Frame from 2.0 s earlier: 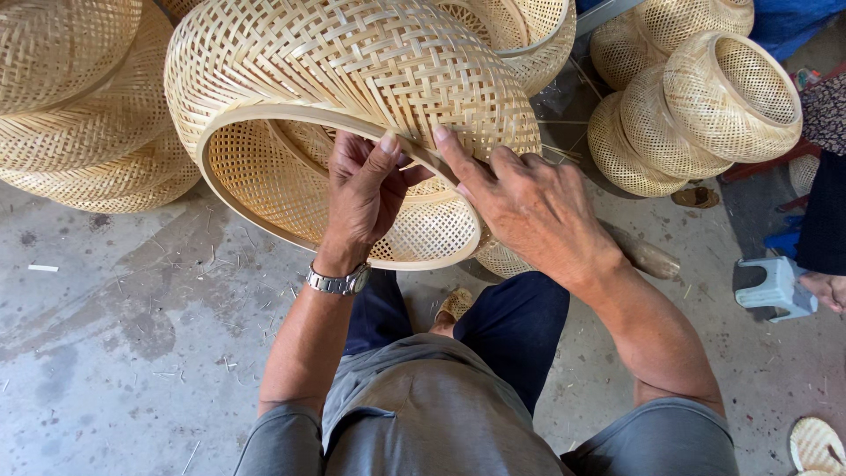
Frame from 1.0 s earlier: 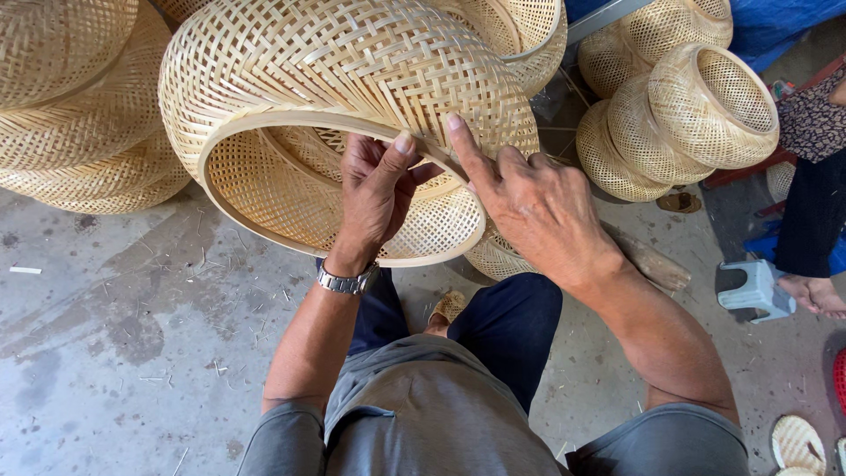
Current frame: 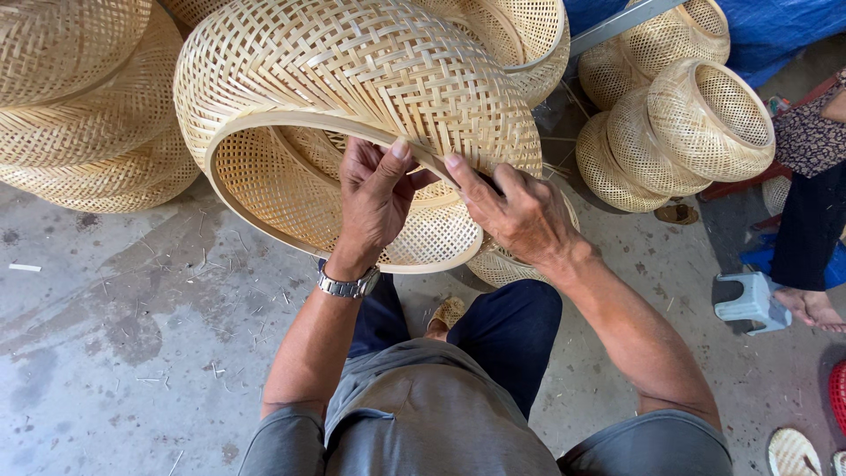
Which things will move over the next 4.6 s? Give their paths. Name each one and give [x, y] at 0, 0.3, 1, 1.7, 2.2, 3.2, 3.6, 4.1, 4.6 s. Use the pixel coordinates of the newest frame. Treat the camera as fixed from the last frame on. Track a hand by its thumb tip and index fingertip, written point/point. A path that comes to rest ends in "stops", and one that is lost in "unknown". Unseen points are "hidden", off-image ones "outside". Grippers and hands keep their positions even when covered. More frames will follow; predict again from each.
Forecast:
knife with wooden handle: [509, 196] [515, 199] [533, 159] [559, 181] [528, 173] [546, 173] [544, 165] [619, 48] [571, 179]
left hand: [399, 143]/[399, 121] [400, 143]/[400, 127] [389, 152]/[390, 136] [395, 156]/[399, 137] [390, 155]/[391, 131] [397, 123]/[383, 102] [396, 121]/[378, 101] [373, 115]/[357, 98] [375, 130]/[366, 116]
right hand: [469, 193]/[453, 159] [470, 190]/[457, 154] [493, 186]/[489, 115] [477, 186]/[444, 137] [467, 164]/[448, 118] [462, 180]/[433, 112] [459, 166]/[425, 134] [581, 47]/outside [540, 130]/[531, 103]

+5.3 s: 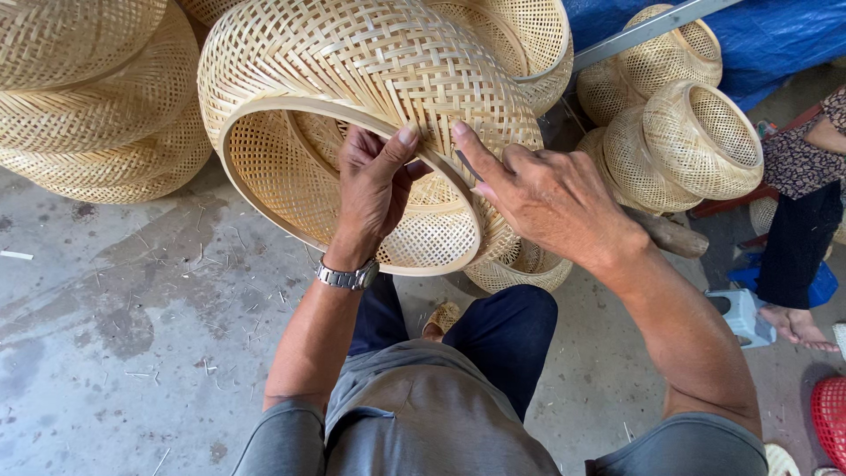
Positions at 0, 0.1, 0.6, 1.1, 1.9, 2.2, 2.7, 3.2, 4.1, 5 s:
knife with wooden handle: [575, 204] [578, 205] [552, 206] [522, 227] [534, 195] [521, 178] [545, 171] [562, 171] [552, 151] [495, 164]
left hand: [403, 129]/[400, 113] [405, 126]/[402, 112] [402, 127]/[401, 112] [393, 125]/[390, 114] [398, 126]/[395, 116] [399, 123]/[394, 115] [406, 129]/[401, 121] [417, 146]/[402, 124] [413, 146]/[409, 131] [409, 143]/[420, 144]
right hand: [480, 193]/[459, 128] [481, 192]/[459, 127] [479, 187]/[453, 142] [471, 217]/[459, 175] [462, 189]/[447, 137] [471, 169]/[467, 129] [496, 161]/[480, 122] [487, 182]/[467, 105] [478, 142]/[467, 96] [454, 177]/[458, 132]

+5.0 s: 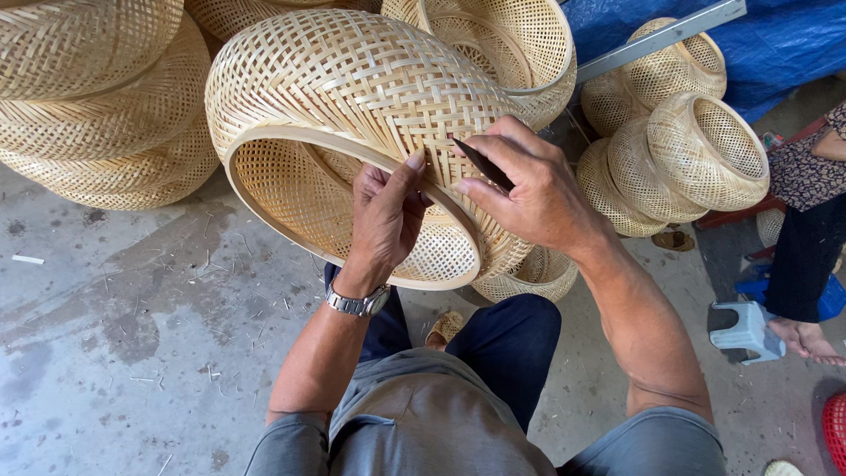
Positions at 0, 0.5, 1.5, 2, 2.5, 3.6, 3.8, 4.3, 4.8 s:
large woven bamboo lampshade: [371, 131] [372, 131] [375, 130] [375, 131] [372, 137] [375, 140] [374, 139] [381, 141] [392, 130]
knife with wooden handle: [497, 176] [486, 171] [482, 176] [484, 178] [508, 175] [490, 185] [484, 185] [533, 146] [546, 134]
left hand: [412, 155]/[423, 155] [412, 157]/[422, 155] [403, 151]/[421, 148] [404, 152]/[421, 150] [419, 172]/[415, 157] [368, 167]/[404, 159] [366, 171]/[401, 161] [355, 171]/[403, 168] [328, 126]/[337, 110]
right hand: [456, 188]/[461, 144] [454, 183]/[465, 139] [456, 184]/[461, 146] [458, 183]/[462, 150] [474, 174]/[490, 139] [456, 191]/[464, 151] [453, 196]/[460, 154] [482, 164]/[509, 101] [494, 146]/[529, 83]

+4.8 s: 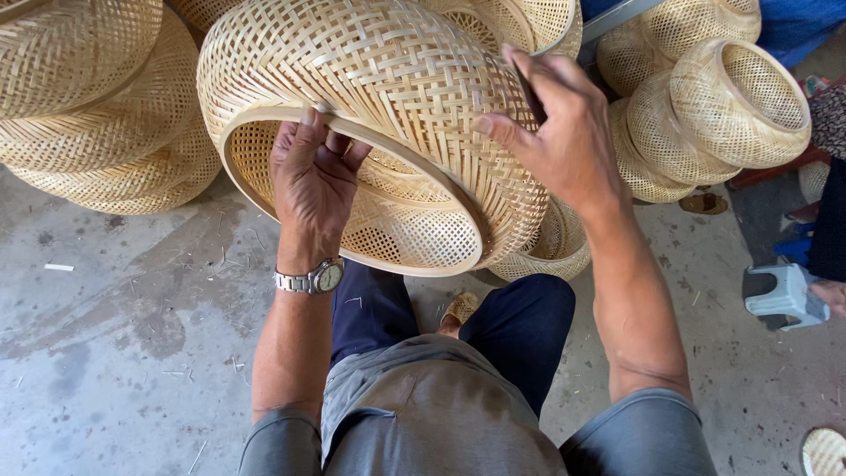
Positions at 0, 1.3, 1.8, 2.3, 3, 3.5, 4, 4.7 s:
knife with wooden handle: [534, 106] [537, 174] [553, 205] [566, 211] [553, 144] [570, 212] [559, 221] [553, 193]
left hand: [306, 117]/[315, 100] [308, 115]/[318, 100] [316, 113]/[326, 101] [320, 115]/[332, 107] [318, 116]/[328, 105] [336, 119]/[344, 112] stops
right hand: [479, 124]/[514, 52] [529, 193]/[522, 129] [471, 200]/[467, 126] [466, 189]/[435, 138] [506, 146]/[505, 90] [473, 190]/[460, 125] [480, 184]/[455, 142] [472, 190]/[460, 119]

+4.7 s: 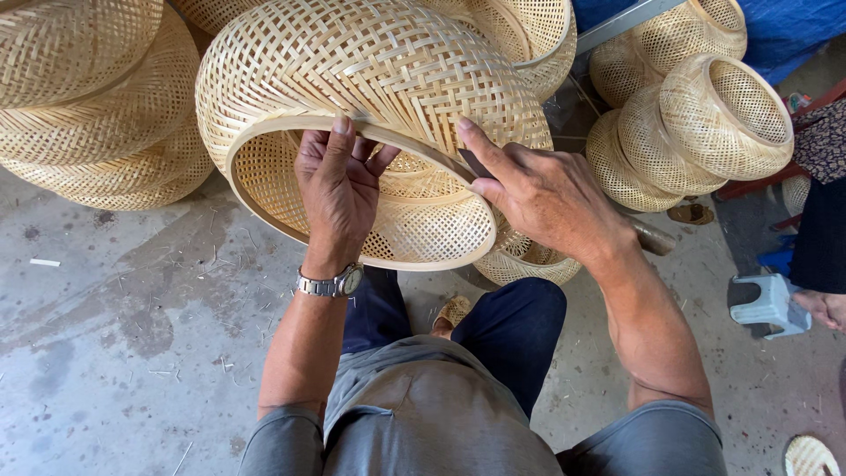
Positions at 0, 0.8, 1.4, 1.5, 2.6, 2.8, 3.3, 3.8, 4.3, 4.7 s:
knife with wooden handle: [555, 197] [590, 126] [565, 180] [554, 166] [528, 193] [552, 199] [530, 182] [521, 167] [510, 170] [539, 147]
left hand: [339, 121]/[349, 112] [339, 123]/[348, 113] [392, 88]/[393, 86] [396, 105]/[399, 97] [369, 95]/[377, 90] [380, 92]/[382, 88] [409, 134]/[408, 129] [427, 153]/[425, 145] [428, 158]/[431, 149] [437, 165]/[441, 152]
right hand: [475, 193]/[465, 122] [571, 88]/[578, 53] [541, 172]/[544, 139] [522, 160]/[538, 125] [492, 200]/[544, 141] [509, 192]/[556, 141] [493, 168]/[505, 142] [487, 165]/[523, 122] [490, 168]/[516, 122] [486, 161]/[531, 97]

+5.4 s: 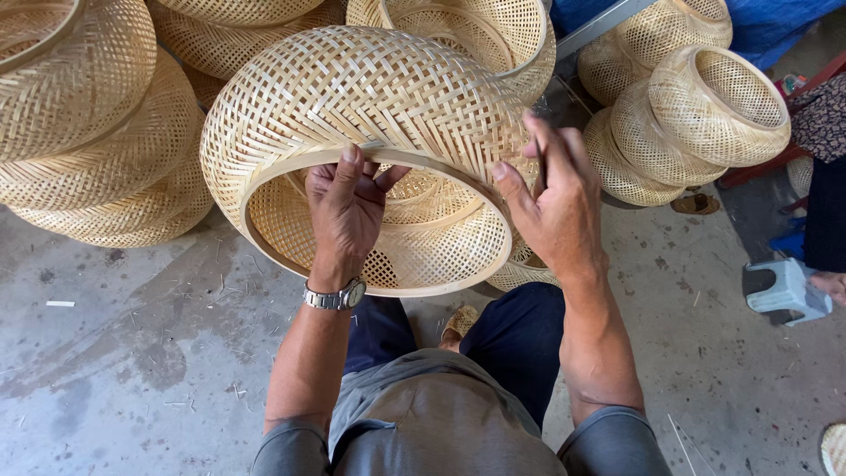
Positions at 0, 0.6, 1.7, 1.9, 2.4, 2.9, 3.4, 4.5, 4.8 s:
large woven bamboo lampshade: [370, 145] [383, 153] [398, 164] [400, 166] [401, 165] [392, 165] [397, 163] [394, 166] [405, 170]
knife with wooden handle: [541, 175] [490, 152] [475, 158] [470, 164] [467, 165] [540, 146] [528, 217] [572, 190] [580, 150]
left hand: [348, 150]/[362, 146] [375, 162]/[389, 168] [404, 178]/[418, 165] [405, 180]/[420, 163] [406, 179]/[424, 165] [395, 180]/[411, 181] [394, 179]/[410, 180] [393, 184]/[411, 177] [373, 186]/[380, 183]
right hand: [492, 169]/[527, 116] [461, 158]/[488, 104] [462, 167]/[484, 107] [463, 171]/[487, 106] [471, 174]/[491, 104] [497, 153]/[541, 99] [478, 203]/[471, 162] [521, 161]/[525, 131] [523, 161]/[535, 113]

